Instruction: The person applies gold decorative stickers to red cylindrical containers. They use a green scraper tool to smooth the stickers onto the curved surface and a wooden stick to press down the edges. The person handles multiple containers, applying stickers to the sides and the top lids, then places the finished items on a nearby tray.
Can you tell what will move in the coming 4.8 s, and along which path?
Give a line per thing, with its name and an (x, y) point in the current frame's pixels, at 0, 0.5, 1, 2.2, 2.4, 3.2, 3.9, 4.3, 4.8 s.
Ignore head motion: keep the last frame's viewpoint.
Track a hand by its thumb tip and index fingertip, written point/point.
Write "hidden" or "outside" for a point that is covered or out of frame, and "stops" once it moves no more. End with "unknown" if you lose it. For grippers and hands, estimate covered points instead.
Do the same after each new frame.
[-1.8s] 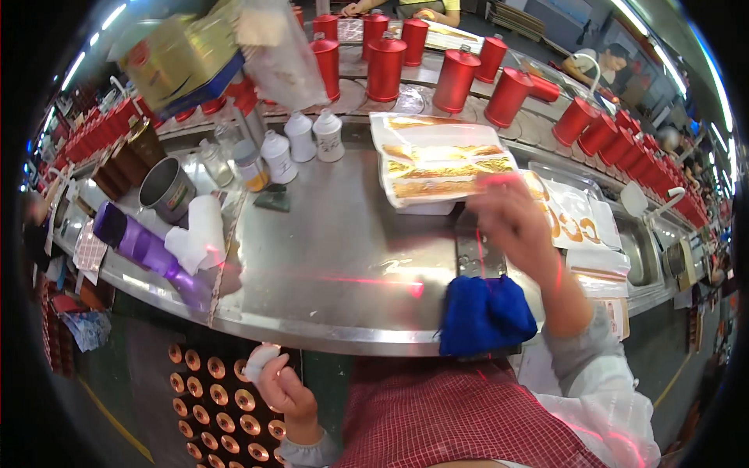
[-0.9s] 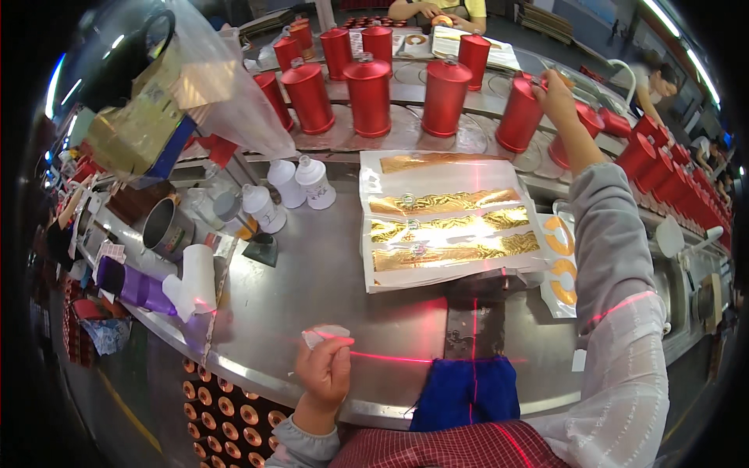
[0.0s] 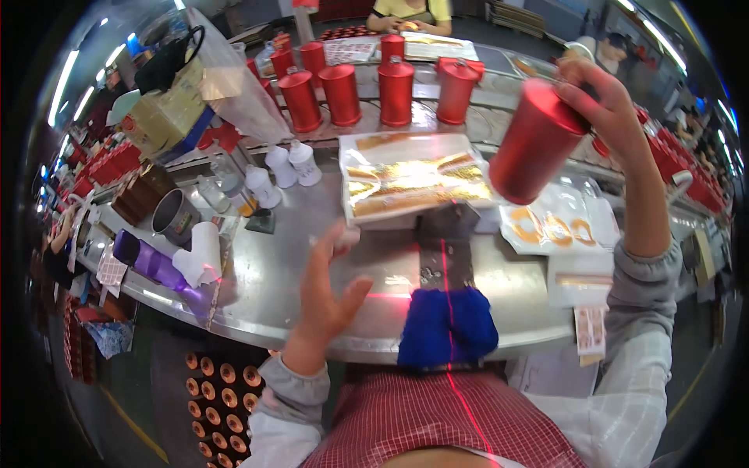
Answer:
red cylindrical bottle: (537, 140) (380, 343) (365, 338) (414, 290) (401, 290) (394, 288) (380, 309) (320, 280) (320, 283)
gold ring-shaped sticker: (520, 190) (520, 190) (520, 190) (520, 190) (520, 190) (519, 178) (552, 179) (550, 209) (545, 214)
left hand: (374, 280)/(342, 225) (366, 290)/(375, 241) (384, 327)/(351, 253) (348, 318)/(325, 269) (338, 322)/(313, 272) (348, 330)/(309, 281) (400, 336)/(354, 270) (262, 240)/(290, 224) (264, 245)/(280, 224)
right hand: (562, 90)/(572, 93) (414, 209)/(394, 207) (402, 309)/(397, 232) (580, 200)/(566, 194) (564, 202)/(549, 193) (529, 176)/(530, 172) (564, 166)/(565, 173) (567, 181)/(564, 189) (562, 185)/(558, 193)

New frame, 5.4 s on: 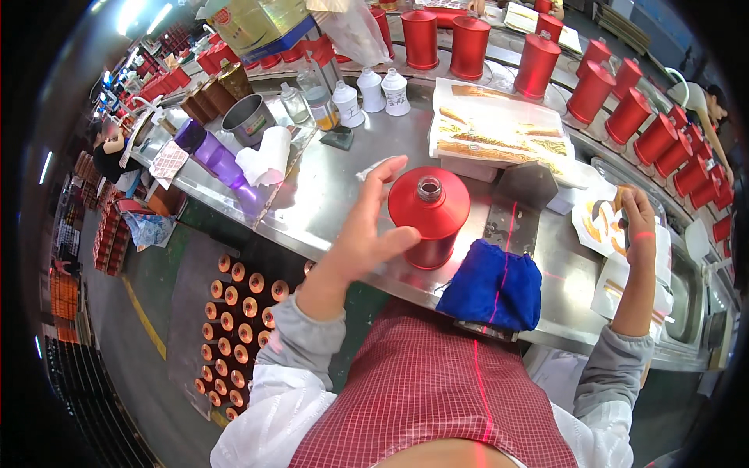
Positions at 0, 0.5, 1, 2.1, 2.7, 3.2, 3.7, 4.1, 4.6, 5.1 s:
red cylindrical bottle: (428, 215) (455, 217) (455, 215) (459, 208) stops
gold ring-shaped sticker: (620, 199) (604, 184) (496, 131) (457, 206) (457, 204) (457, 202) stops
left hand: (430, 238)/(406, 166) (466, 244)/(438, 176) (438, 213)/(455, 161) (445, 222)/(427, 192) (446, 218)/(425, 187) (447, 217)/(425, 183) (444, 218)/(428, 184) (436, 207)/(430, 174) (444, 211)/(434, 173) (446, 208)/(435, 172)
right hand: (625, 190)/(619, 188) (608, 180)/(601, 186) (513, 132)/(508, 140) (491, 217)/(488, 195) (495, 193)/(488, 193) (483, 207)/(485, 188) (483, 200)/(481, 180) (482, 203)/(486, 182) stops

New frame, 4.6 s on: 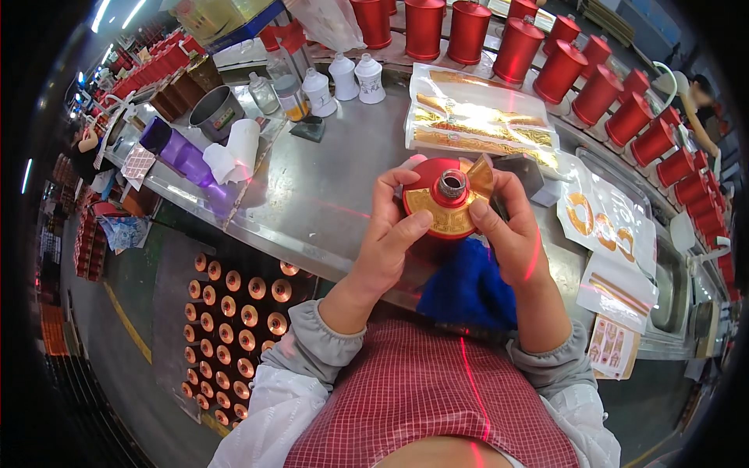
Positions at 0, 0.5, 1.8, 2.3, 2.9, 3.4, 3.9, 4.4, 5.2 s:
left hand: (427, 215)/(416, 171) (429, 212)/(416, 171) (429, 209)/(415, 172) (421, 187)/(410, 160) (453, 249)/(458, 242) (451, 247)/(455, 242) (458, 248)/(460, 234) (452, 247)/(456, 240) (464, 233)/(408, 177)
right hand: (474, 202)/(477, 185) (472, 201)/(475, 184) (470, 206)/(476, 182) (472, 202)/(477, 182) (476, 199)/(468, 173) (476, 197)/(469, 174) (475, 195)/(468, 174) (477, 198)/(467, 173) (468, 202)/(461, 177)

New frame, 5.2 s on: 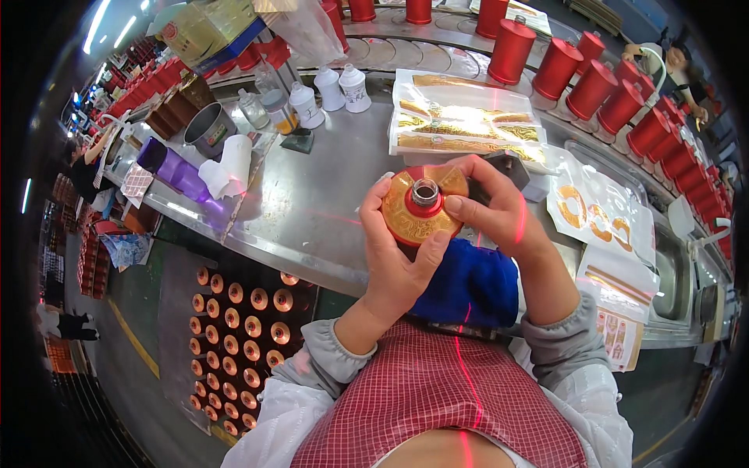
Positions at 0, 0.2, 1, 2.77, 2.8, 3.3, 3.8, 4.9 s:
left hand: (444, 233)/(387, 182) (441, 231)/(389, 179) (421, 232)/(398, 161) (401, 217)/(385, 165) (400, 217)/(384, 165) (398, 217)/(383, 165) (410, 218)/(386, 167) (436, 253)/(376, 182)
right hand: (447, 202)/(440, 179) (440, 185)/(433, 172) (435, 153)/(418, 154) (436, 213)/(438, 167) (435, 212)/(437, 167) (434, 212)/(434, 169) (437, 214)/(433, 167) (456, 217)/(469, 168)

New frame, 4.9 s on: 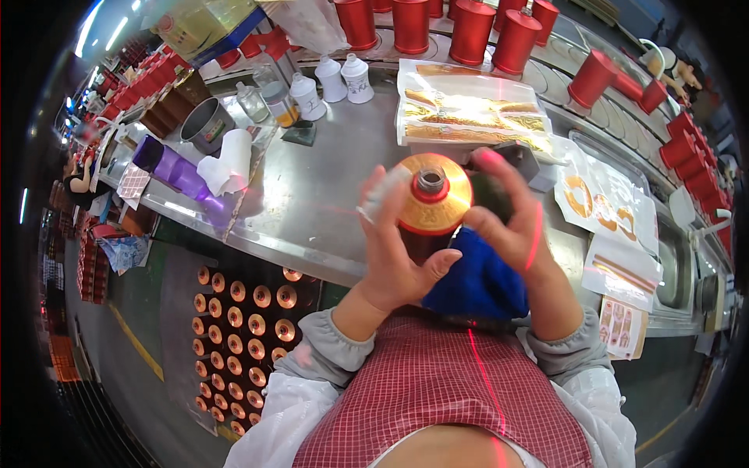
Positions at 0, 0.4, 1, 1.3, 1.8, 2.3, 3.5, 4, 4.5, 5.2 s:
red cylindrical bottle: (429, 205) (432, 202) (435, 204) (433, 203) (433, 208) (420, 209) (442, 205) (445, 203) (440, 205) (439, 200)
gold ring-shaped sticker: (431, 193) (436, 191) (438, 197) (431, 199) (424, 197) (411, 192) (441, 202) (446, 201) (441, 203) (438, 196)
green scraper: hidden (467, 227) (509, 171) (469, 172) (487, 134) (451, 146) (467, 161) (486, 132) (475, 156) (464, 141)
left hand: (454, 245)/(393, 173) (448, 241)/(396, 148) (447, 228)/(390, 147) (440, 227)/(402, 157) (419, 221)/(403, 158) (407, 215)/(399, 155) (445, 226)/(422, 159) (449, 227)/(431, 157) (438, 224)/(406, 157) (435, 219)/(415, 158)
right hand: (473, 209)/(485, 159) (491, 244)/(482, 228) (496, 171)/(499, 145) (476, 160)/(480, 128) (465, 148)/(472, 119) (452, 149)/(460, 118) (479, 139)/(475, 118) (476, 138)/(478, 116) (479, 142)/(478, 119) (460, 140)/(461, 113)

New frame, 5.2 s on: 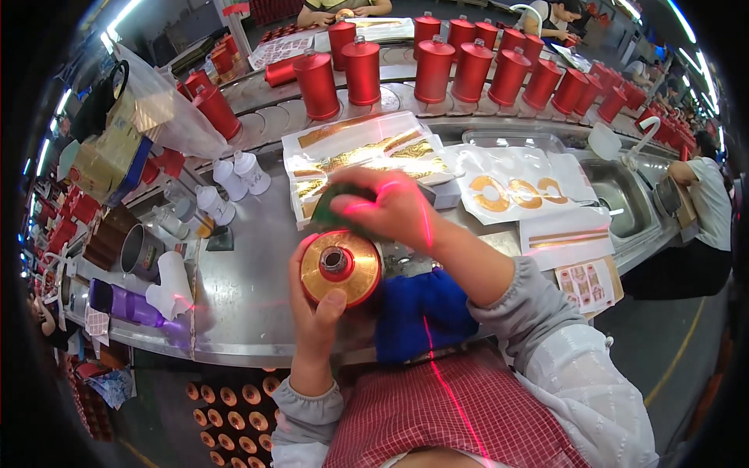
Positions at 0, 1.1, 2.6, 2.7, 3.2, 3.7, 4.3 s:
green scraper: (343, 208) (353, 190) (352, 194) (337, 217) (345, 217) (349, 205) (312, 201)
left hand: (339, 293)/(311, 240) (359, 289)/(318, 237) (344, 286)/(323, 240) (343, 286)/(324, 240) (356, 304)/(314, 277) (363, 289)/(315, 247) (364, 289)/(321, 243)
right hand: (338, 211)/(332, 184) (345, 198)/(342, 176) (343, 196)/(341, 176) (338, 208)/(332, 187) (337, 209)/(334, 190) (341, 207)/(342, 187) (311, 215)/(306, 197)

